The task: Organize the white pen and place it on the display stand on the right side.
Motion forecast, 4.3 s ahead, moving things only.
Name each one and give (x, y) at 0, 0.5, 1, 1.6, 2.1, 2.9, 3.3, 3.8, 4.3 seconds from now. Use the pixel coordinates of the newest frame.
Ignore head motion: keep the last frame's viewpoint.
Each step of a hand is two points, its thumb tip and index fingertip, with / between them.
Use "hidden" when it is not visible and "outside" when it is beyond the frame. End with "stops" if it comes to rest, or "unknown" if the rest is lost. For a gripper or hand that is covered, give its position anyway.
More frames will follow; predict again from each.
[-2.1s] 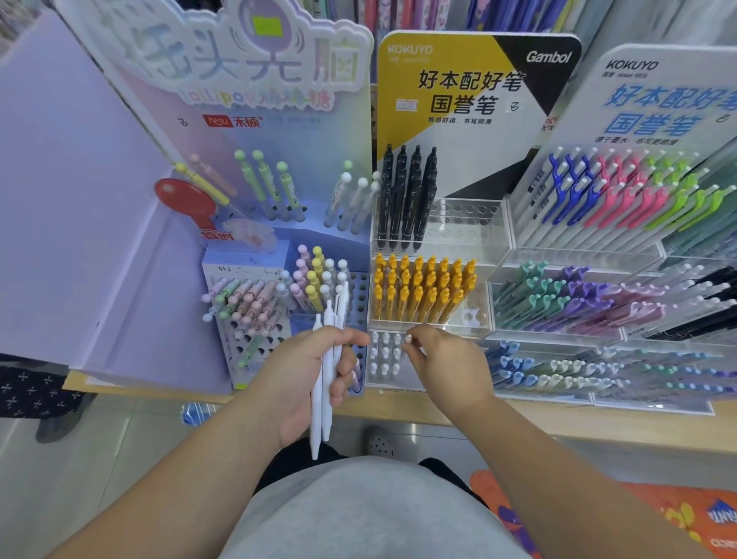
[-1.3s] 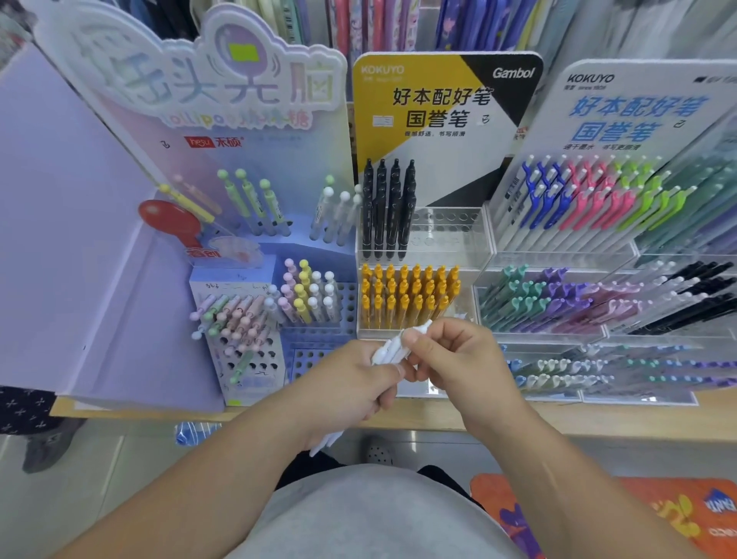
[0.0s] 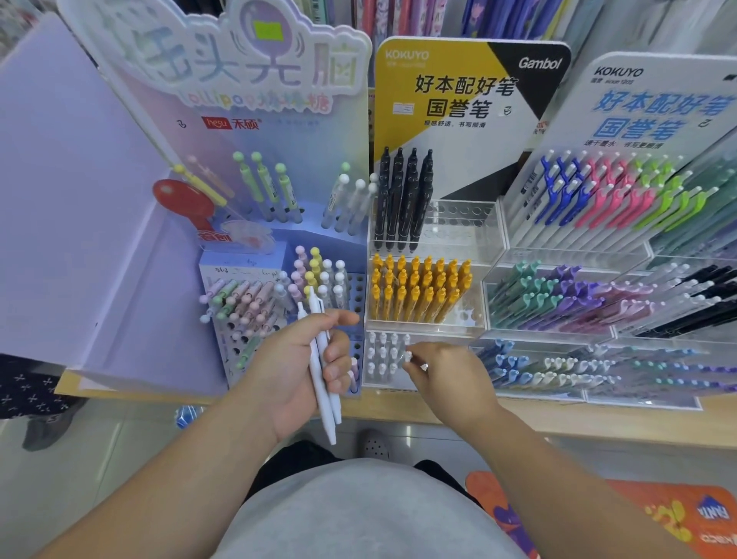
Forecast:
small bunch of white pens: (321, 369) (330, 374) (356, 390) (316, 363) (330, 364) (353, 359) (439, 331) (467, 323) (435, 334)
white pen: hidden hidden (385, 359) (454, 345) (412, 366) (403, 369) stops
left hand: (341, 319)/(360, 322) (349, 333)/(362, 340) (404, 357)/(409, 368) (335, 302)/(354, 311) (326, 301)/(360, 319) (367, 318)/(376, 331) (451, 341)/(447, 342) (419, 329)/(405, 299) (391, 365)/(380, 321)
right hand: (406, 358)/(412, 362) (416, 358)/(415, 347) (404, 330)/(391, 326) (462, 335)/(463, 335) (408, 364)/(412, 352) (401, 370)/(402, 353) (435, 325)/(444, 327) (487, 308)/(497, 297) (430, 332)/(438, 321)

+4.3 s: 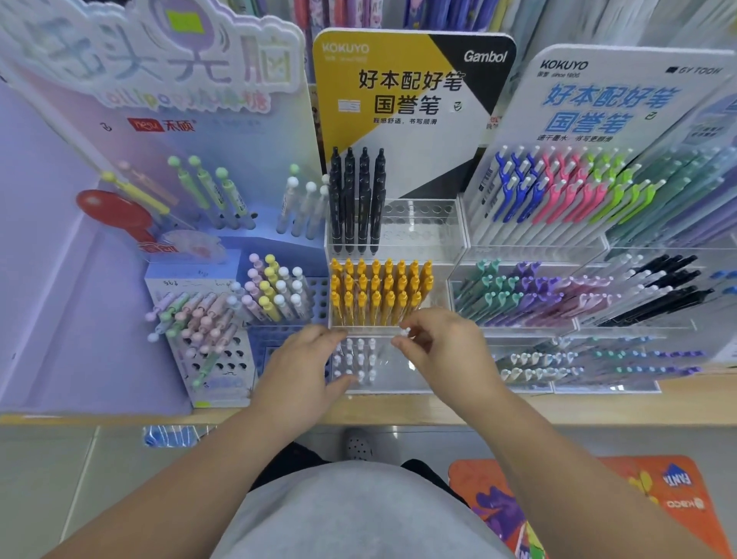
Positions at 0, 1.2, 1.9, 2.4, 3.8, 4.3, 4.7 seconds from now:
left hand: (358, 373)/(345, 326) (352, 372)/(338, 324) (448, 499)/(470, 472) outside outside outside outside
right hand: (395, 337)/(403, 324) (385, 352)/(388, 335) outside outside outside outside outside

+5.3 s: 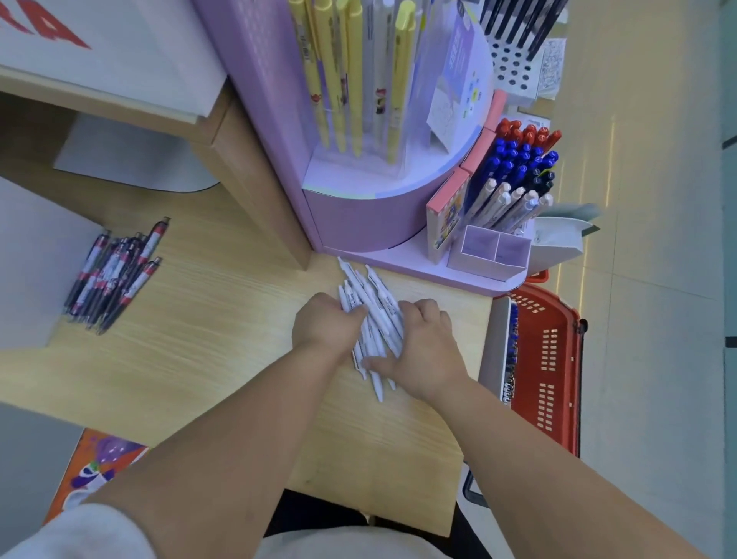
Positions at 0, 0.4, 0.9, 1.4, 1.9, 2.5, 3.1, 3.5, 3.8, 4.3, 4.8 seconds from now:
large bunch of white pens: (372, 323) (373, 321) (368, 321) (376, 322) (372, 323) (387, 360) (408, 390) (417, 361) (440, 333) (464, 353) (190, 474)
white pen: hidden hidden hidden hidden hidden (345, 301) (295, 283) (300, 474) (348, 466) (352, 504) outside
left hand: (364, 306)/(350, 316) (371, 316)/(358, 322) (361, 321)/(360, 323) (363, 316)/(362, 321) (367, 318)/(354, 319) (360, 298)/(360, 300) (264, 259)/(286, 268) (358, 449)/(344, 445) (391, 468)/(377, 494) (387, 462)/(401, 472) outside
right hand: (362, 360)/(396, 311) (353, 356)/(395, 311) (361, 354)/(383, 325) (371, 351)/(384, 335) (373, 350)/(382, 343) (374, 377)/(383, 366) (380, 399)/(380, 384) (395, 358)/(389, 366) (423, 332)/(408, 336) (444, 362)/(445, 372) outside/(103, 517)

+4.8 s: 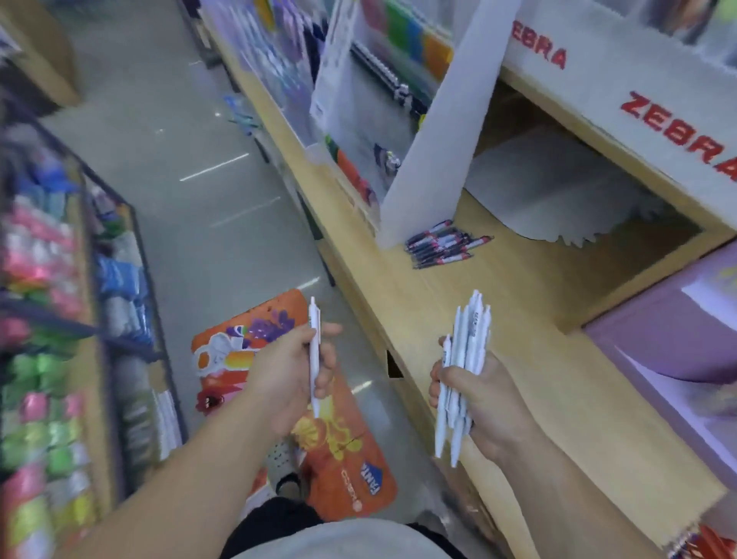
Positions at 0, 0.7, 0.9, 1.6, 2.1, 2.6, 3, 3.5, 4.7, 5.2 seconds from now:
large bunch of white pens: (462, 371) (163, 155) (161, 105) outside (201, 2) (220, 13) (225, 14) (230, 18) (225, 18) (217, 10)
white pen: (314, 355) (42, 169) (57, 111) (133, 1) outside outside outside (226, 8) (235, 26) hidden
left hand: (316, 331)/(342, 333) (40, 155)/(63, 150) (56, 99)/(75, 96) outside outside outside outside (227, 10)/(229, 4) (234, 25)/(240, 26) outside
right hand: (436, 374)/(434, 349) (151, 165)/(152, 154) (150, 113)/(152, 103) (179, 1)/outside (195, 2)/(208, 2) (210, 8)/(225, 16) (214, 18)/(222, 14) (219, 21)/(228, 17) (215, 22)/(224, 17) (209, 11)/(217, 9)

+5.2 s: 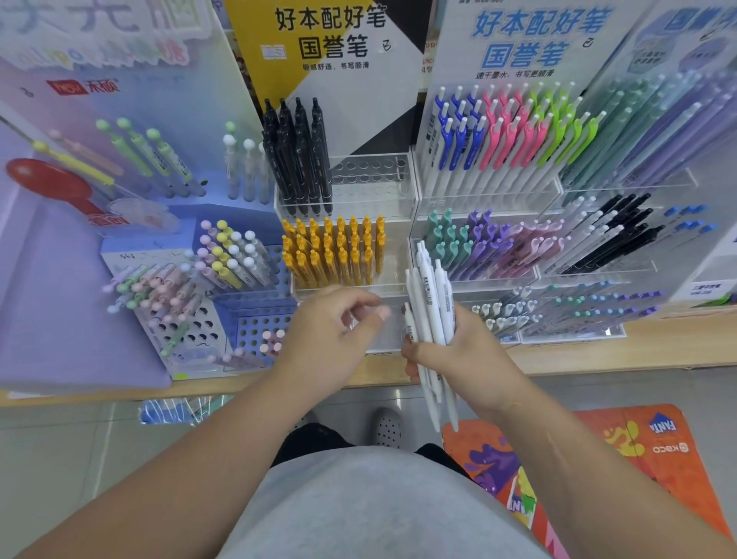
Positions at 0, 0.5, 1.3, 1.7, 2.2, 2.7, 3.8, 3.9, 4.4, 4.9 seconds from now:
large bunch of white pens: (431, 331) (414, 328) (437, 326) (443, 328) (448, 332) (433, 333) (452, 322) (457, 318) (475, 318) (476, 319)
white pen: hidden (384, 343) (345, 318) (343, 327) (342, 335) hidden hidden hidden hidden hidden
white pen: hidden hidden hidden hidden hidden (411, 331) (396, 292) (390, 282) (358, 299) (358, 312)
left hand: (382, 308)/(385, 304) (364, 302)/(365, 294) (338, 296)/(340, 279) (344, 328)/(348, 312) (347, 340)/(348, 327) (401, 294)/(400, 288) (370, 269)/(379, 266) (355, 257)/(365, 251) (357, 290)/(363, 278) (358, 311)/(364, 298)
right hand: (407, 349)/(410, 330) (390, 348)/(389, 318) (412, 341)/(416, 322) (419, 344)/(423, 327) (424, 349)/(428, 330) (407, 355)/(409, 331) (422, 334)/(427, 311) (430, 332)/(436, 313) (448, 328)/(457, 316) (447, 333)/(458, 319)

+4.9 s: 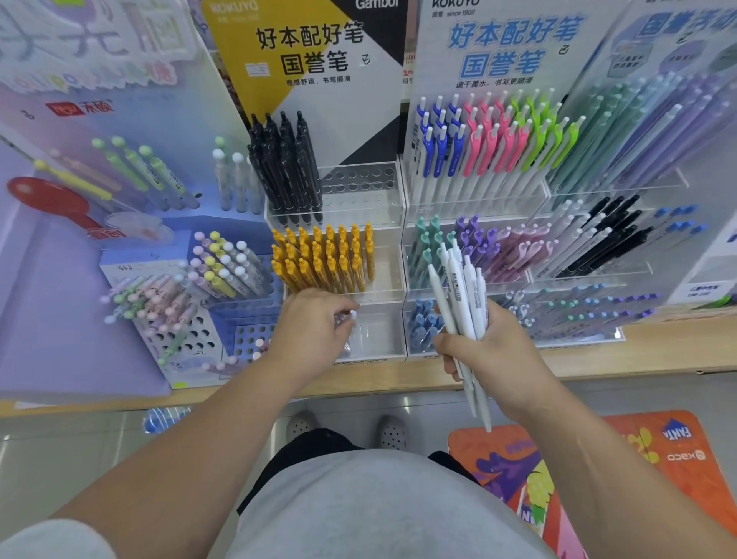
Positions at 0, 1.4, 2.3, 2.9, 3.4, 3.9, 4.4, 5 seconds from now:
large bunch of white pens: (464, 325) (446, 332) (463, 319) (449, 323) (466, 324) (477, 326) (479, 331) (452, 339)
white pen: hidden (429, 320) (396, 334) (349, 302) (345, 321) (355, 336) (351, 328) hidden
left hand: (351, 319)/(356, 305) (405, 297)/(406, 293) (367, 339)/(370, 336) (355, 306)/(352, 299) (351, 325)/(350, 314) (352, 335)/(352, 328) (353, 322)/(348, 317) (391, 299)/(397, 303)
right hand: (436, 338)/(446, 325) (422, 347)/(427, 330) (423, 322)/(429, 293) (411, 323)/(420, 300) (428, 326)/(436, 301) (441, 330)/(448, 303) (443, 336)/(449, 309) (428, 359)/(418, 318)

